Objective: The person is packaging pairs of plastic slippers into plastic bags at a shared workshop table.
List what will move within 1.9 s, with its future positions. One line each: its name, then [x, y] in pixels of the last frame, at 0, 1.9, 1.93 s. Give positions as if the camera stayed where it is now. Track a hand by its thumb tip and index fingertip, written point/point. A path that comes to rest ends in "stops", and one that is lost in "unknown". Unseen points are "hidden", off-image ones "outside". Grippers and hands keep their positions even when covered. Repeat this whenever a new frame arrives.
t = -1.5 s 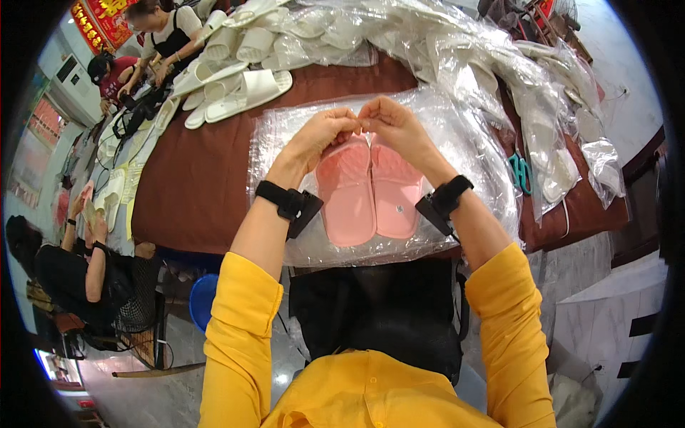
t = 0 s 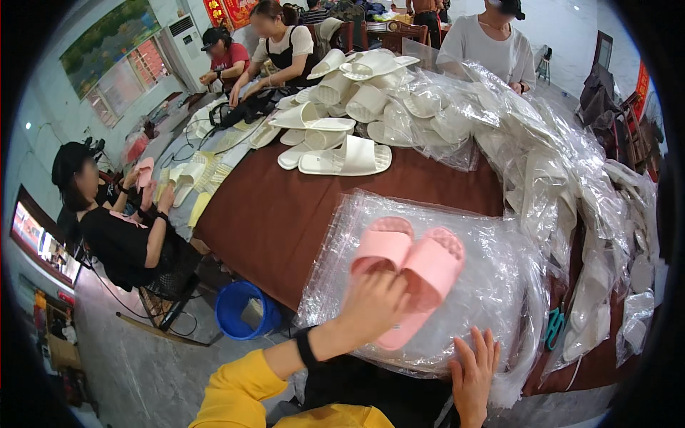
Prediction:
pair of pink slippers: [407, 278] [261, 190] [261, 190]
left hand: [406, 299]/[401, 284] [285, 358]/[289, 347] [285, 357]/[290, 347]
right hand: [454, 365]/[459, 345] [448, 418]/[452, 413] [445, 417]/[449, 413]

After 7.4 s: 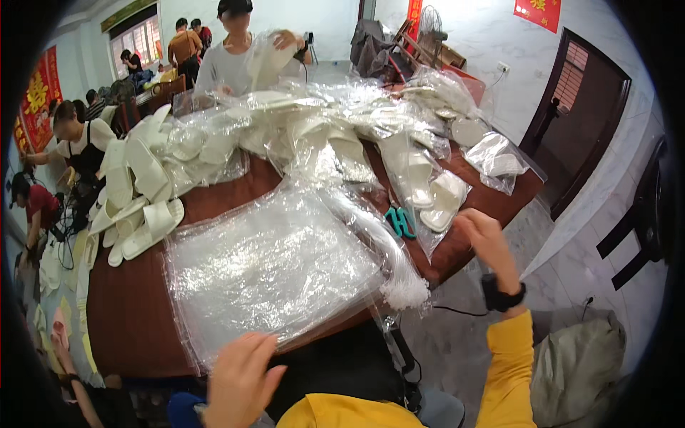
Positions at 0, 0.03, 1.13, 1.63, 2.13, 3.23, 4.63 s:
pair of white slippers: [430, 188] [430, 188] [247, 251] [248, 261] [248, 259] [278, 263] [280, 263]
clear plastic bag: [425, 195] [425, 195] [222, 274] [224, 280] [220, 275] [250, 281] [256, 274]
left hand: [276, 372]/[266, 344] [297, 359]/[286, 329] [314, 334]/[308, 303] [281, 315]/[287, 306] [287, 326]/[290, 321] [199, 313]/[202, 303] [283, 277]/[292, 263]
right hand: [465, 227]/[464, 227] [452, 214]/[451, 214] [228, 337]/[193, 290] [380, 304]/[364, 253] [309, 246]/[302, 229] [312, 252]/[306, 225] [320, 261]/[308, 239]

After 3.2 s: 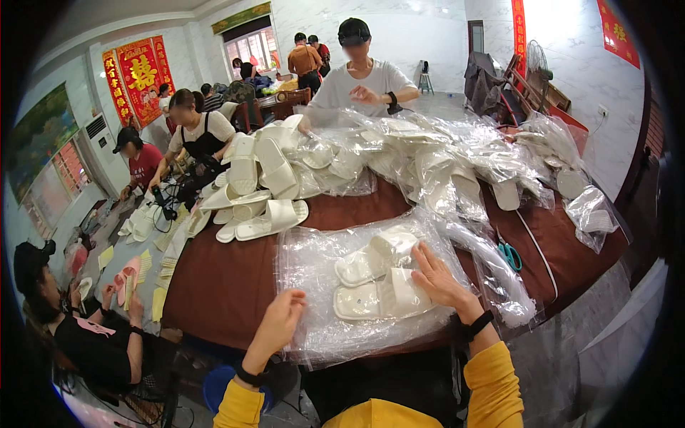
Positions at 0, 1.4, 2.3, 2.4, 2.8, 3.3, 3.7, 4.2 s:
pair of white slippers: [382, 278] [384, 278] [216, 304] [229, 303] [371, 286] stops
clear plastic bag: [359, 287] [363, 282] [373, 286] [373, 286] hidden hidden hidden hidden
thin plastic tag loop: hidden hidden hidden hidden hidden [529, 309] [528, 326] hidden
left hand: [297, 303]/[302, 296] [384, 292]/[395, 281] [201, 334]/[196, 318] [222, 352]/[204, 331] [390, 319]/[377, 290] [392, 346]/[394, 317] [395, 343]/[396, 317] [389, 340]/[397, 317]
right hand: [416, 274]/[415, 249] [420, 284]/[414, 262] [414, 288]/[420, 263] unknown

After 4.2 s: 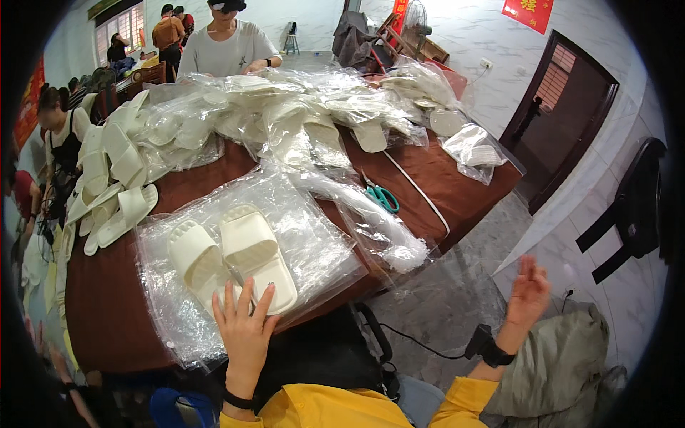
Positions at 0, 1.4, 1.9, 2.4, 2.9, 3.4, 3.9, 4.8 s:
thin plastic tag loop: hidden hidden hidden hidden [241, 178] [179, 239] [192, 232] [200, 225]
left hand: [273, 317]/[270, 289] [254, 346]/[248, 340] [231, 326]/[229, 323] [226, 288]/[221, 288] [230, 283]/[219, 273] [235, 283]/[215, 260] [235, 306]/[223, 274] [199, 227]/[201, 228]
right hand: [538, 276]/[537, 267] [376, 252]/[372, 248] [263, 282]/[262, 258] [259, 272]/[254, 250] [241, 198]/[241, 197] [178, 240]/[184, 237] [191, 227]/[194, 226] [202, 225]/[204, 221]

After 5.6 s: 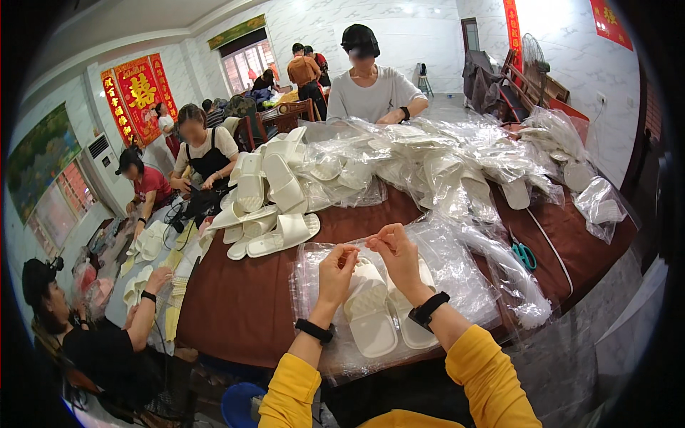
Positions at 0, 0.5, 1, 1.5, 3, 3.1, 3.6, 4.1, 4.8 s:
pair of white slippers: [389, 305] [390, 304] [389, 302] [389, 304] [392, 306] [394, 303] [329, 292] [215, 297] [215, 297]
thin plastic tag loop: [362, 244] [360, 252] [358, 252] [361, 259] [365, 261] hidden hidden hidden hidden
clear plastic bag: hidden hidden hidden hidden [458, 191] [458, 191] [458, 191] [458, 191] [466, 165]
left hand: [356, 252]/[358, 250] [355, 256]/[358, 251] [356, 256]/[357, 252] [357, 257]/[358, 256] [367, 262]/[365, 260] [351, 255]/[351, 256] [246, 242]/[248, 243] [284, 291]/[283, 269] [386, 343]/[389, 319]
right hand: [374, 238]/[380, 239] [367, 249]/[365, 244] [366, 253]/[362, 246] [366, 257]/[368, 252] [367, 261]/[369, 254] [378, 263]/[379, 251] [425, 281]/[425, 272] [439, 240]/[442, 230] [488, 100]/[476, 99]

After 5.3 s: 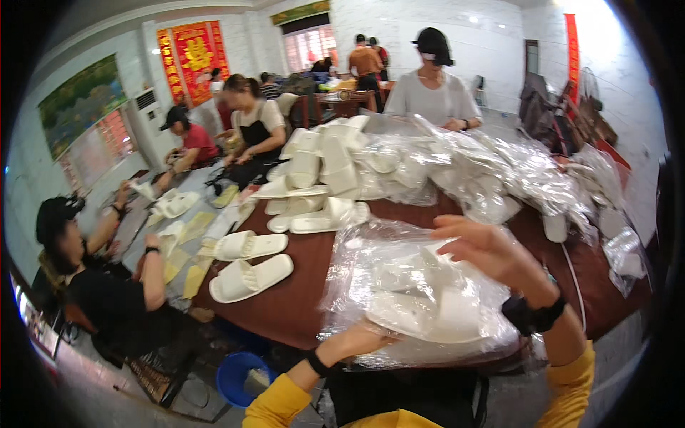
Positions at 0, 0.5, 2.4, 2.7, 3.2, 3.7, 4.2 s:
pair of white slippers: [426, 296] [429, 296] [240, 266] [246, 264] stops
clear plastic bag: [412, 286] [414, 292] [435, 278] [435, 278] [435, 278] hidden hidden
bagged pair of white slippers: [484, 198] [484, 198] [484, 198] [484, 198] [512, 173] [431, 328] [435, 305]
left hand: [396, 342]/[407, 323] [357, 341]/[367, 335] [292, 299]/[295, 291] [396, 354]/[414, 331] [401, 357]/[418, 331] [390, 349]/[409, 326] [328, 286]/[335, 281]
right hand: [453, 248]/[441, 240] [464, 287]/[465, 264] [505, 258]/[498, 243] [462, 233]/[459, 223] [531, 139]/[523, 138] [473, 292]/[464, 265] [466, 295]/[474, 273]

